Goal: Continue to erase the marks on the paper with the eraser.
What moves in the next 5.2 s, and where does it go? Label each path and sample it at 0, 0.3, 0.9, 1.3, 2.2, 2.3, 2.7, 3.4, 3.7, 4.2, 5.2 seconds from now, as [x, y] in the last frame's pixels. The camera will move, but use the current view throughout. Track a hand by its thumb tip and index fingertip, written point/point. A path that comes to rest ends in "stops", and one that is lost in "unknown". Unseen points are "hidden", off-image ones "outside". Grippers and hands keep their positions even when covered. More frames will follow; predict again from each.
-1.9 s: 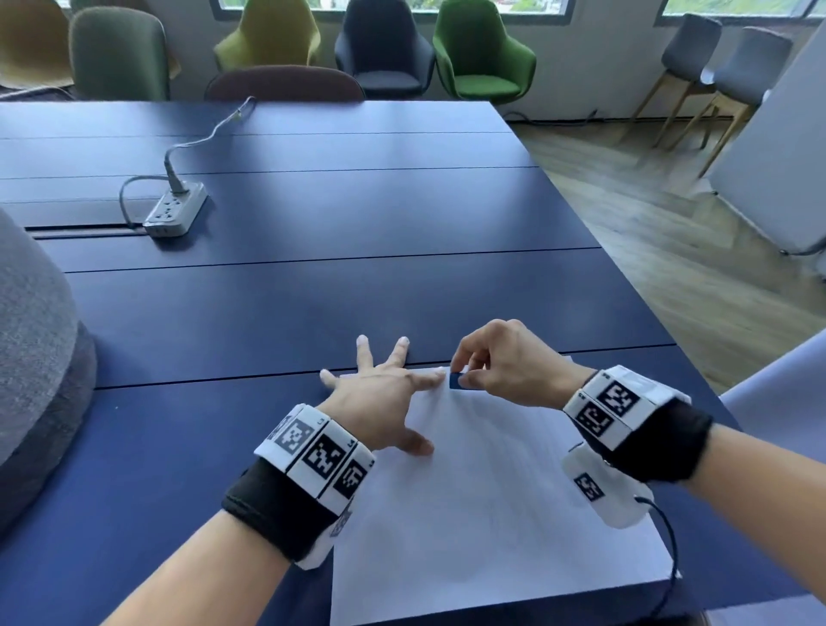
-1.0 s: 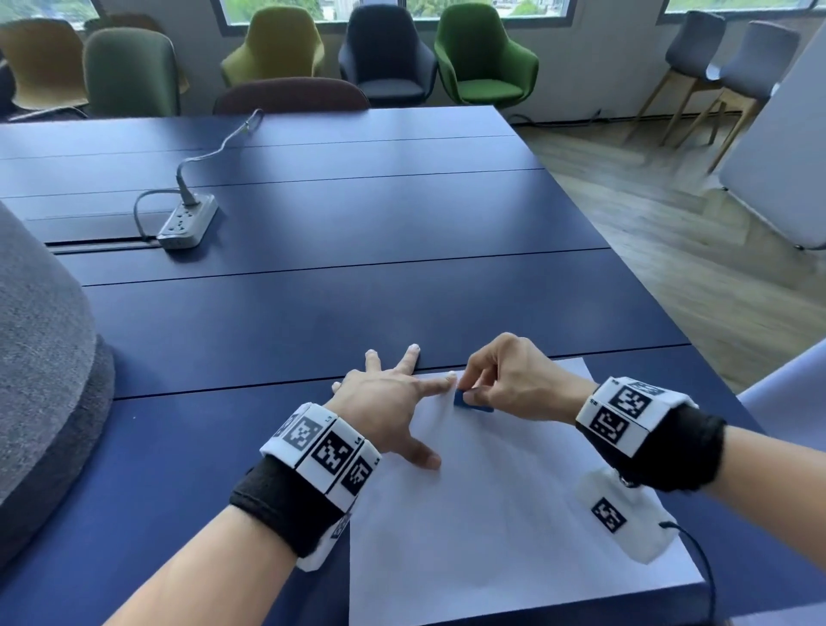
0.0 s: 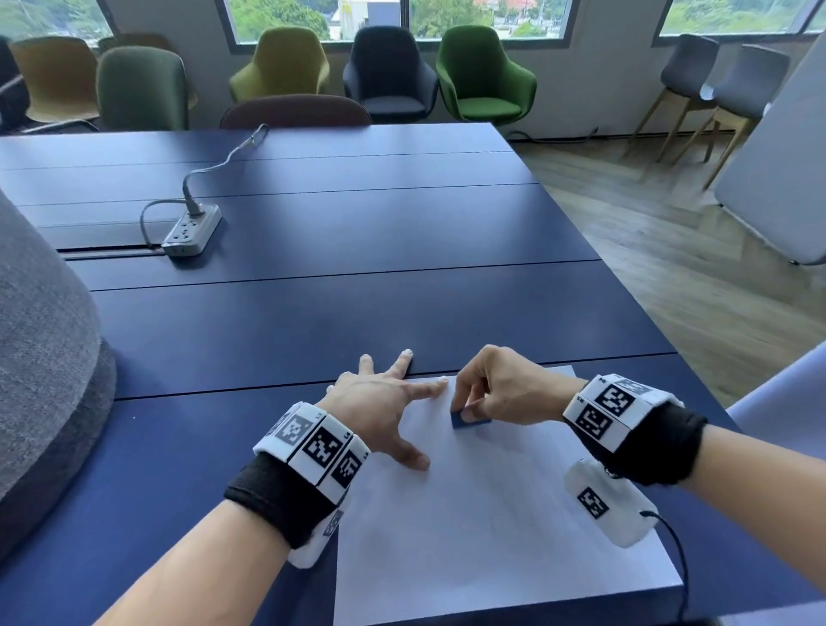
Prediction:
small blue eraser: [465, 419] [468, 421] [470, 423] [468, 417] [471, 447] [465, 414] [462, 394] [472, 418] [475, 427] [481, 464] [479, 468]
right hand: [465, 410]/[456, 414] [467, 412]/[456, 415] [472, 416]/[462, 418] [469, 411]/[459, 414] [470, 442]/[461, 444] [467, 411]/[458, 412] [463, 388]/[453, 389] [475, 414]/[466, 417] [478, 421]/[468, 425] [484, 455]/[472, 460] [488, 457]/[474, 464]

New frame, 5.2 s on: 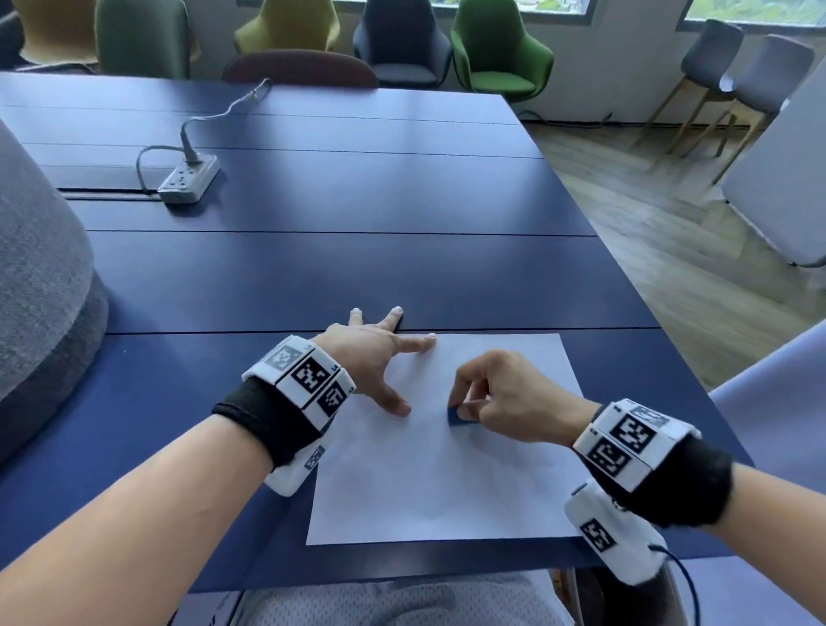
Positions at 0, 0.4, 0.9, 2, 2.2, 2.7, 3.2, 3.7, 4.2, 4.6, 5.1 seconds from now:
small blue eraser: [458, 417] [466, 429] [456, 366] [475, 488] [474, 467] [462, 421] [488, 396] [467, 365] [459, 345] [470, 370] [472, 352]
right hand: [467, 408]/[453, 413] [473, 420]/[462, 425] [459, 362]/[448, 364] [479, 476]/[470, 479] [482, 460]/[472, 465] [470, 415]/[456, 418] [490, 392]/[488, 393] [470, 358]/[462, 361] [462, 340]/[452, 342] [472, 363]/[463, 366] [474, 349]/[466, 352]

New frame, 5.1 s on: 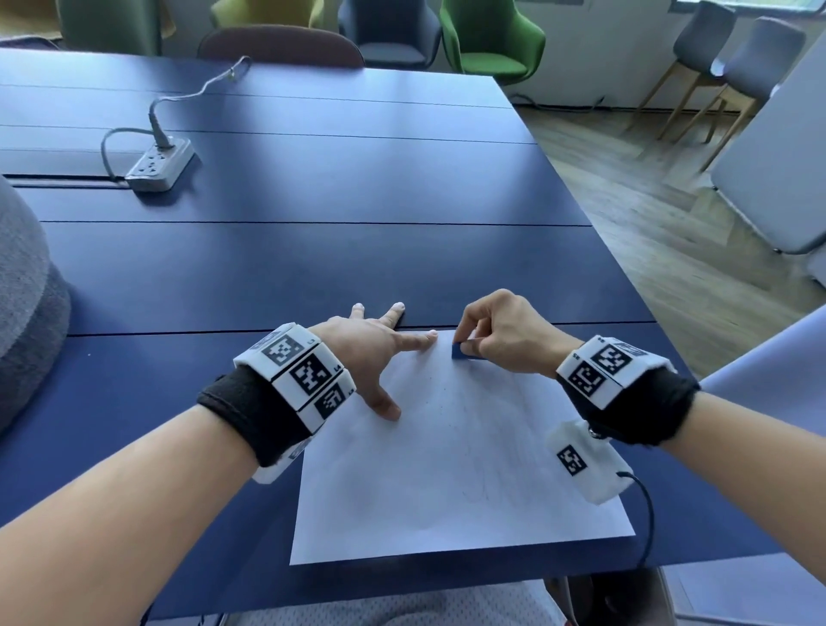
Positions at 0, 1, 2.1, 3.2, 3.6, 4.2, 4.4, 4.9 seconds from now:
small blue eraser: [463, 351] [462, 375] [468, 433] [485, 482] [493, 499] [469, 492] [464, 478] [462, 385]
right hand: [466, 348]/[457, 352] [468, 369]/[455, 375] [474, 420]/[462, 425] [493, 471]/[479, 478] [502, 490]/[485, 499] [477, 480]/[462, 487] [471, 468]/[454, 472] [466, 380]/[456, 381]

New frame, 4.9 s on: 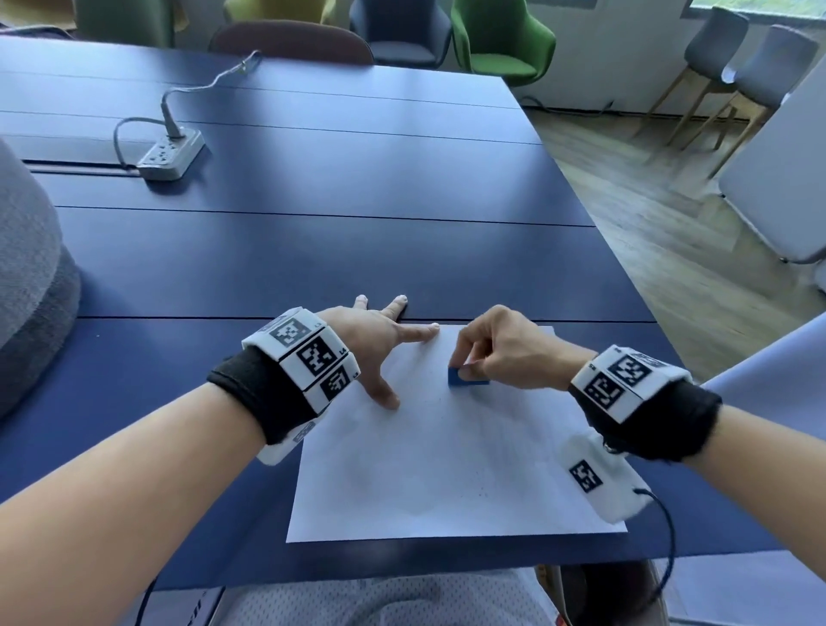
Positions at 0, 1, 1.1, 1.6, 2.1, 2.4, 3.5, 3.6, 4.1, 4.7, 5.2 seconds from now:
small blue eraser: [461, 377] [469, 365] [472, 345] [480, 347] [470, 351] [472, 350] [475, 416] [476, 384] [487, 438] [483, 427] [496, 487]
left hand: [392, 413]/[435, 327] [390, 412]/[435, 328] [393, 412]/[435, 328] [389, 409]/[450, 332] stops
right hand: [465, 372]/[456, 373] [476, 355]/[464, 361] [473, 339]/[466, 343] [482, 342]/[474, 343] [473, 346]/[465, 350] [478, 347]/[467, 351] [481, 406]/[471, 410] [482, 379]/[471, 384] [497, 430]/[486, 435] [493, 422]/[483, 426] [502, 483]/[492, 488]

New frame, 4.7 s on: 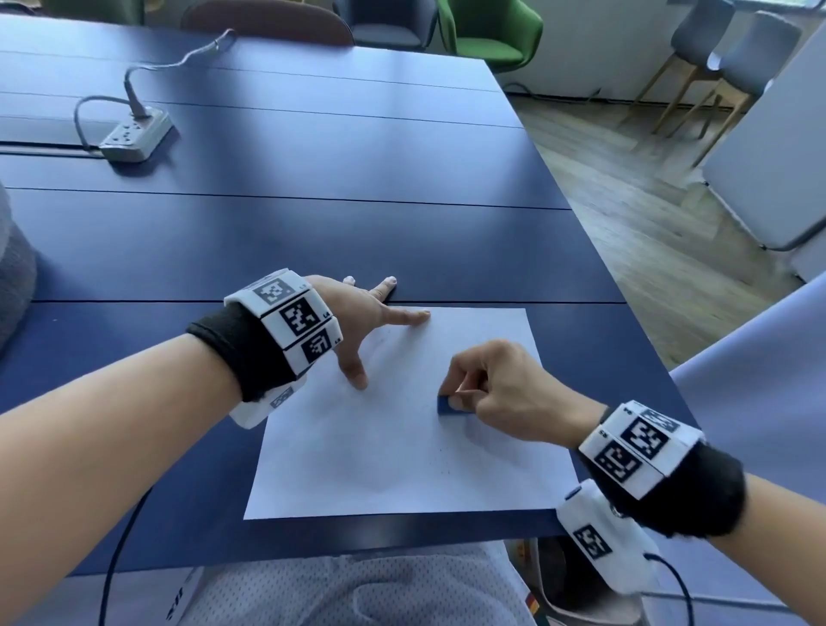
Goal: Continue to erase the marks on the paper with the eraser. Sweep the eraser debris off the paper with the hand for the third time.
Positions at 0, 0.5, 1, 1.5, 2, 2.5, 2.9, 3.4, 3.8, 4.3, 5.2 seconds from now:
small blue eraser: [449, 405] [459, 463] [437, 377] [491, 444] [533, 432] [543, 433] [544, 434] [539, 435] [529, 434] [519, 442] [522, 443]
left hand: [357, 393]/[423, 314] [356, 392]/[422, 312] [359, 395]/[422, 312] [361, 393]/[418, 310] [426, 450]/[415, 347] [446, 452]/[424, 412] [525, 521]/[491, 454] [492, 531]/[472, 457] [346, 479]/[314, 388] [449, 368]/[435, 297] [438, 422]/[434, 354]
right hand: [459, 400]/[448, 404] [465, 459]/[455, 464] [446, 371]/[430, 374] [497, 448]/[489, 451] [535, 436]/[530, 432] [541, 439]/[533, 434] [539, 439]/[534, 434] [536, 440]/[533, 436] [526, 442]/[525, 437] [517, 449]/[513, 445] [521, 454]/[512, 438]

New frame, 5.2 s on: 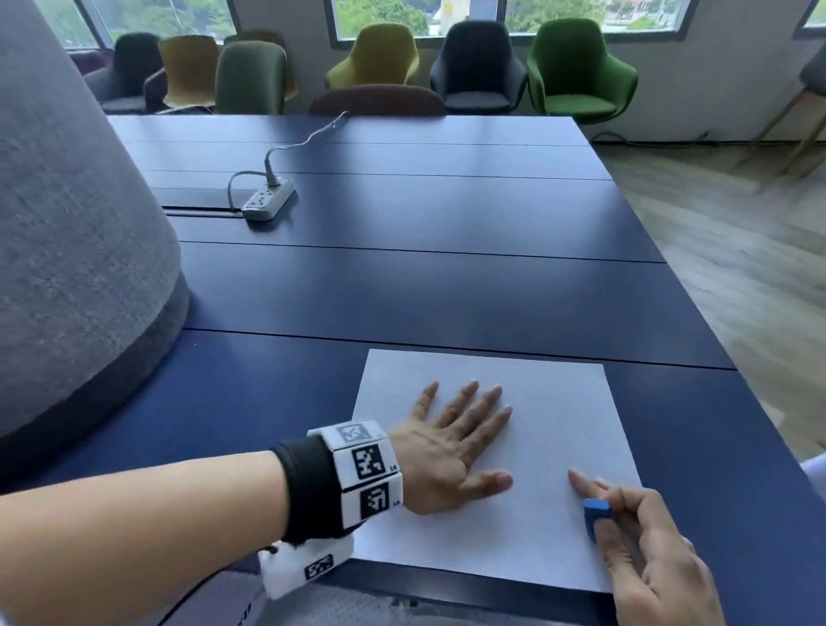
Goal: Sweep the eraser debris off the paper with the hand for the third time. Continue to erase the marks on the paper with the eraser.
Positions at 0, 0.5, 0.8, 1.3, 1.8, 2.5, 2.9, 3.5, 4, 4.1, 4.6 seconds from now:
small blue eraser: [596, 515] [597, 515] [598, 515] [598, 516] [594, 513] [578, 409] [542, 373] [534, 374] [529, 386] [528, 384] [523, 391]
left hand: [505, 477]/[505, 405] [507, 483]/[501, 411] [478, 473]/[461, 388] [514, 581]/[525, 479] [407, 493]/[398, 407] [477, 435]/[523, 370] [473, 432]/[523, 360] stops
right hand: [596, 528]/[584, 507] [599, 530]/[591, 516] [600, 534]/[585, 514] [596, 521]/[586, 511] [594, 522]/[583, 514] [580, 402]/[581, 406] [539, 366]/[536, 367] [534, 371]/[530, 372] [528, 379]/[524, 382] [527, 375]/[522, 379] [522, 385]/[517, 388]

